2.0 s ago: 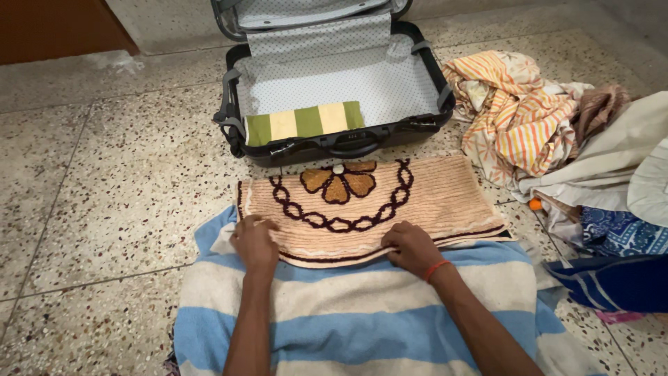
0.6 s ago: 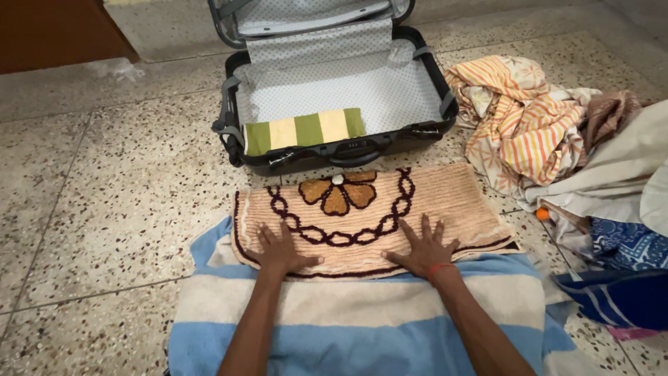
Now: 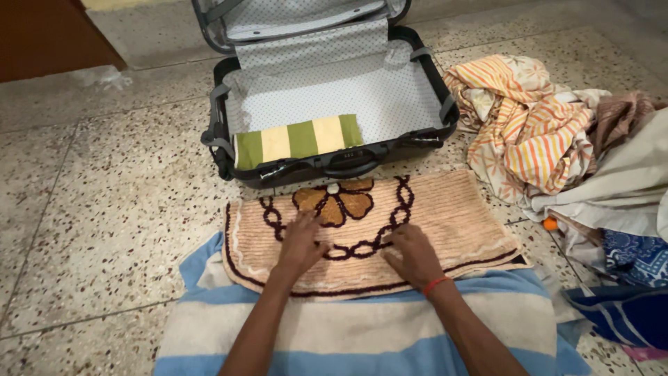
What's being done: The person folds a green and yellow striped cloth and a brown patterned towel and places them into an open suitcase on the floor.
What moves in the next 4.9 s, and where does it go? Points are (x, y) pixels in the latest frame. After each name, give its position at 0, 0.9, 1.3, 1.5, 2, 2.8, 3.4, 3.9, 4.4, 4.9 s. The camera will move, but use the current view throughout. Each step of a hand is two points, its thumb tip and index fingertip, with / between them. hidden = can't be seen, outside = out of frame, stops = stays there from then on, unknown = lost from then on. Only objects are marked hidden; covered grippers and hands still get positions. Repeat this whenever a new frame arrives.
peach towel with brown flower pattern: (360, 235) (358, 231) (354, 227) (361, 229) (352, 238) (358, 236) (357, 241) (353, 238) (329, 236) (345, 240)
left hand: (327, 247)/(320, 217) (298, 221)/(264, 203) (290, 230)/(261, 204) (312, 251)/(303, 228) (341, 293)/(348, 280) (342, 292)/(354, 284) (250, 248)/(225, 246) (229, 238)/(210, 234) (210, 243)/(202, 253) (235, 264)/(206, 248)
right hand: (385, 255)/(387, 241) (369, 257)/(380, 221) (387, 237)/(402, 213) (398, 237)/(403, 218) (410, 264)/(408, 264) (398, 275)/(390, 275) (396, 270)/(391, 267) (417, 256)/(412, 252) (446, 241)/(449, 237) (465, 248)/(506, 252)

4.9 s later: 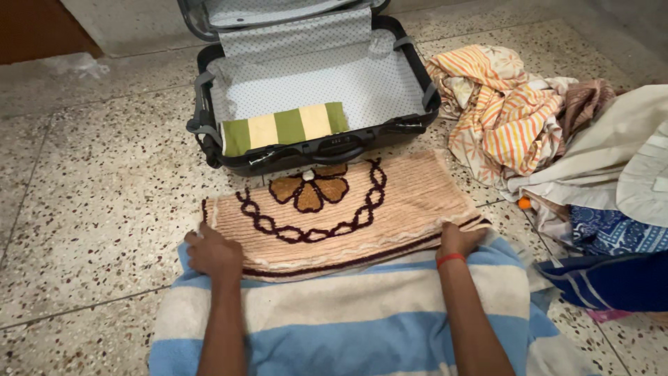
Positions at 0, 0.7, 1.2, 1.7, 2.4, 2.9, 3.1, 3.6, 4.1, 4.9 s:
left hand: (230, 243)/(201, 228) (321, 284)/(323, 228) (333, 266)/(332, 253) (327, 249)/(326, 234) (327, 254)/(313, 193) (322, 251)/(315, 194) (331, 238)/(342, 197) (352, 238)/(355, 186) (339, 210)/(327, 165) (337, 210)/(335, 161)
right hand: (447, 223)/(484, 225) (362, 266)/(352, 247) (370, 245)/(364, 238) (370, 245)/(365, 240) (350, 254)/(358, 219) (382, 224)/(400, 203) (376, 221)/(395, 197) (361, 232)/(367, 207) (355, 249)/(352, 251) (359, 251)/(350, 259)

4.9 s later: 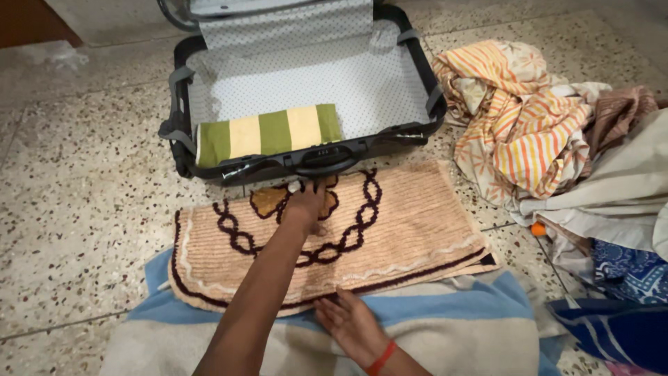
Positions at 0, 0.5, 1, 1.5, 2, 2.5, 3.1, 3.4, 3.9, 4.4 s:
peach towel with brown flower pattern: (326, 237) (323, 236) (322, 236) (326, 235) (328, 239) (358, 224) (323, 179) (322, 241) (330, 264) (337, 276)
left hand: (320, 237)/(320, 179) (320, 237)/(318, 179) (322, 237)/(319, 179) (320, 233)/(314, 177) (321, 192)/(311, 189) (237, 168)/(238, 151) (212, 173)/(176, 129) (277, 319)/(258, 298) (280, 277)/(263, 257) (283, 301)/(286, 293)
right hand: (343, 290)/(333, 295) (337, 285)/(326, 286) (335, 286)/(331, 290) (337, 279)/(344, 295) (355, 282)/(359, 288) (500, 237)/(481, 226) (487, 149)/(475, 145) (401, 292)/(414, 302) (388, 281)/(409, 266) (404, 277)/(407, 264)

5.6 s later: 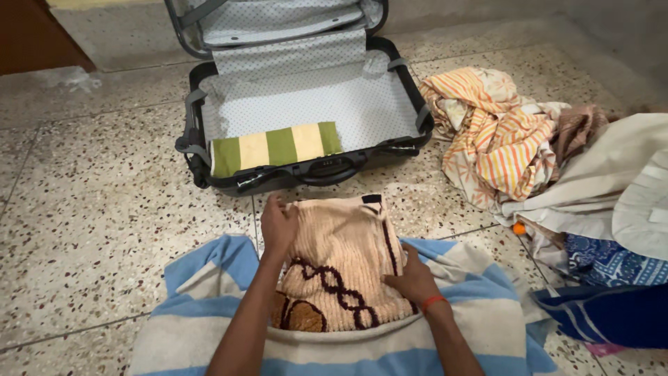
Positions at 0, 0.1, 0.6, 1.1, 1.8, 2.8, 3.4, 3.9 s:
peach towel with brown flower pattern: (339, 265) (338, 263) (339, 264) (343, 262) (338, 259) (332, 259) (334, 264) (329, 249)
left hand: (294, 207)/(280, 196) (298, 218)/(278, 201) (289, 220)/(275, 202) (300, 262)/(283, 251) (296, 260)/(286, 249) (282, 276)/(262, 255) (292, 276)/(273, 248) (288, 242)/(274, 223)
right hand: (385, 280)/(405, 247) (384, 276)/(403, 245) (391, 280)/(398, 261) (388, 262)/(399, 253) (372, 255)/(394, 250) (394, 279)/(393, 275) (383, 280)/(397, 245) (376, 252)/(383, 238)

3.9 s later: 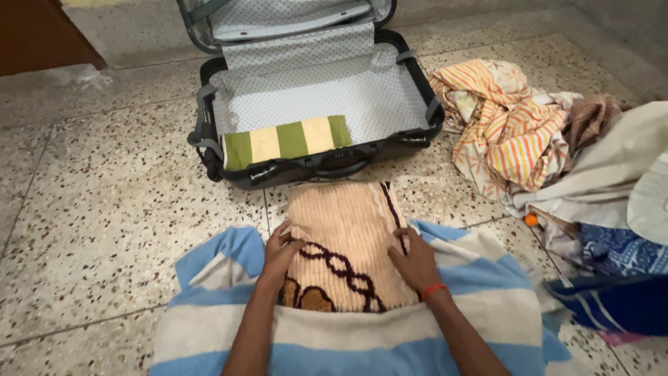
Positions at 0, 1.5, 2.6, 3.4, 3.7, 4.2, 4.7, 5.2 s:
peach towel with brown flower pattern: (344, 248) (350, 241) (354, 236) (349, 240) (349, 241) (348, 243) (340, 240) (356, 258)
left hand: (304, 241)/(289, 222) (305, 195)/(293, 184) (316, 200)/(304, 181) (307, 195)/(298, 198) (309, 197)/(297, 197) (307, 208)/(296, 202) (290, 270)/(270, 250) (306, 287)/(298, 261)
right hand: (391, 251)/(397, 237) (397, 190)/(400, 182) (399, 189)/(401, 181) (381, 187)/(396, 182) (383, 192)/(401, 178) (383, 202)/(399, 181) (390, 255)/(407, 239) (413, 268)/(421, 250)

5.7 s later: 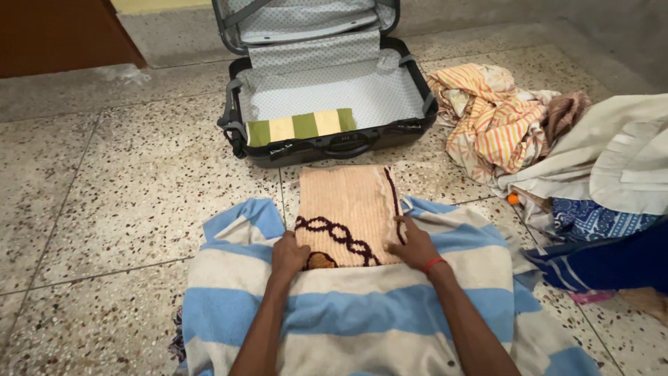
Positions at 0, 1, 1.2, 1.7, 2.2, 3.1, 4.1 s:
left hand: (306, 246)/(293, 237) (310, 243)/(291, 234) (306, 233)/(284, 225) (313, 236)/(278, 223) (308, 236)/(305, 235) (307, 243)/(312, 231) (305, 240)/(296, 226)
right hand: (386, 247)/(400, 221) (397, 227)/(410, 208) (397, 225)/(404, 214) (392, 224)/(407, 202) (391, 230)/(403, 202) (390, 233)/(386, 228) (393, 218)/(398, 209)

